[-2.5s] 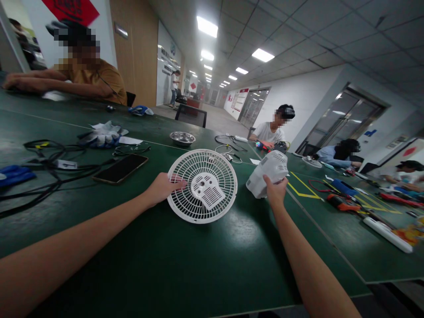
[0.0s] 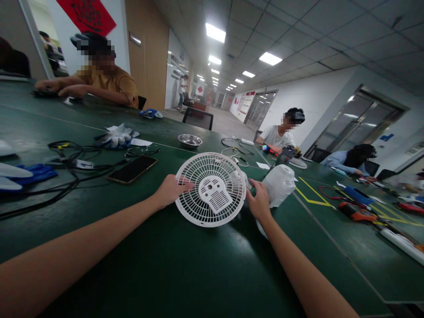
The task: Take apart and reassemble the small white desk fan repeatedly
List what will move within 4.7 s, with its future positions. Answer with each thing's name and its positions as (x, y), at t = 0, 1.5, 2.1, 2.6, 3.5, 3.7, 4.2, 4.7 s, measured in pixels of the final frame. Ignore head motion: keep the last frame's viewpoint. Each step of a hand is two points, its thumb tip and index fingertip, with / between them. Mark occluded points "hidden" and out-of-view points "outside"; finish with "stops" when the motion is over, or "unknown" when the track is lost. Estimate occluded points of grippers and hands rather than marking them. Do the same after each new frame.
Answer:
white round fan grille with motor: (211, 189) (201, 206) (201, 206) (202, 210) (200, 215) stops
small white vented motor cover: hidden (240, 182) (239, 183) (222, 184) (217, 192) stops
left hand: (194, 184)/(193, 187) (191, 182)/(195, 184) (191, 181)/(192, 179) (202, 193)/(205, 171) (206, 208)/(207, 187) (206, 206)/(207, 188) stops
right hand: (243, 187)/(246, 182) (227, 204)/(230, 187) (241, 189)/(248, 181) (230, 195)/(237, 177) (225, 205)/(230, 181) (225, 204)/(230, 180) (221, 204)/(228, 178) (220, 204)/(226, 178)

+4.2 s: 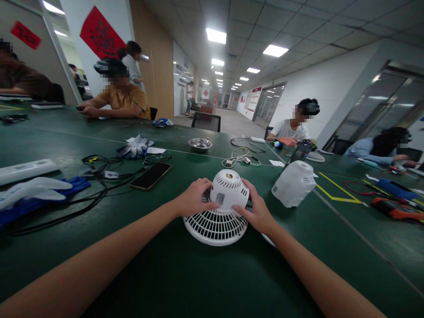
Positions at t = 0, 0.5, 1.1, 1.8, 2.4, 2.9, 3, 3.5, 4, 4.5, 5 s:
small white vented motor cover: (229, 192) (228, 192) (227, 192) (228, 194) (227, 199) stops
left hand: (219, 205)/(219, 189) (220, 206)/(219, 189) (220, 208)/(219, 189) (220, 213)/(220, 189) (223, 227)/(219, 172) (223, 225)/(223, 174) (223, 225)/(224, 175) (217, 225)/(223, 176) (216, 224)/(218, 173) stops
right hand: (235, 205)/(241, 179) (235, 206)/(239, 179) (234, 206)/(238, 180) (232, 210)/(239, 182) (238, 220)/(238, 185) (237, 224)/(236, 187) (237, 224)/(236, 187) (236, 223)/(235, 187) (235, 218)/(237, 182) (231, 213)/(232, 191) (232, 221)/(239, 182)

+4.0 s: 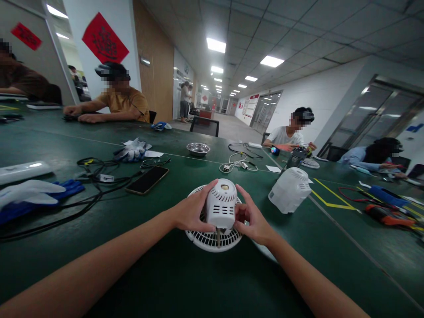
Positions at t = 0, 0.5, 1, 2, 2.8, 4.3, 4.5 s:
white round fan grille with motor: (213, 221) (213, 221) (213, 221) (213, 221) (213, 221) (213, 221) (215, 212)
small white vented motor cover: (221, 203) (222, 203) (222, 204) (222, 202) (222, 202) (230, 194) (229, 194)
left hand: (213, 231)/(216, 178) (214, 231)/(217, 177) (214, 230)/(217, 178) (217, 228)/(220, 178) (216, 228)/(220, 179) (201, 183)/(199, 178) (200, 183)/(199, 182)
right hand: (232, 224)/(235, 187) (228, 219)/(229, 197) (230, 227)/(236, 187) (230, 227)/(231, 189) (227, 228)/(232, 190) (236, 212)/(243, 181) (234, 214)/(243, 182)

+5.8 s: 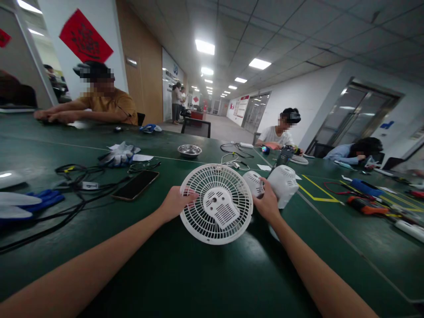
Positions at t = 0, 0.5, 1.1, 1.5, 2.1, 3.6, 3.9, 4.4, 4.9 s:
white round fan grille with motor: (216, 203) (212, 199) (209, 195) stops
small white vented motor cover: (252, 184) (248, 192) stops
large white plastic fan housing: (283, 185) (279, 186) (290, 173) (262, 179) (286, 181) (279, 183) (275, 182) stops
left hand: (199, 194)/(197, 196) (195, 192)/(193, 193) (194, 190)/(192, 191) stops
right hand: (250, 193)/(259, 178) (271, 185)/(283, 173) (280, 178)/(304, 179) (258, 181)/(277, 177) (286, 179)/(303, 179) (278, 186)/(296, 180) (279, 187)/(294, 179) (276, 186)/(290, 177) (278, 183)/(298, 173)

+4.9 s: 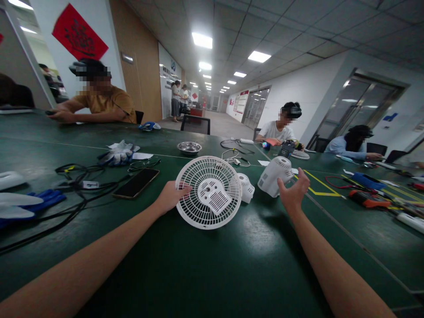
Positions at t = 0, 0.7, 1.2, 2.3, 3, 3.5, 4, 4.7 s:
white round fan grille with motor: (208, 193) (213, 192) (217, 198) (205, 208) stops
small white vented motor cover: (246, 188) (246, 188) (246, 188) (244, 182) (249, 180) stops
left hand: (193, 187)/(191, 187) (193, 183)/(192, 186) (184, 175)/(196, 190) (193, 186)/(195, 189) stops
right hand: (279, 179)/(299, 168) (233, 195)/(224, 200) (235, 197)/(240, 184) (253, 181)/(249, 182) (260, 181)/(248, 182) stops

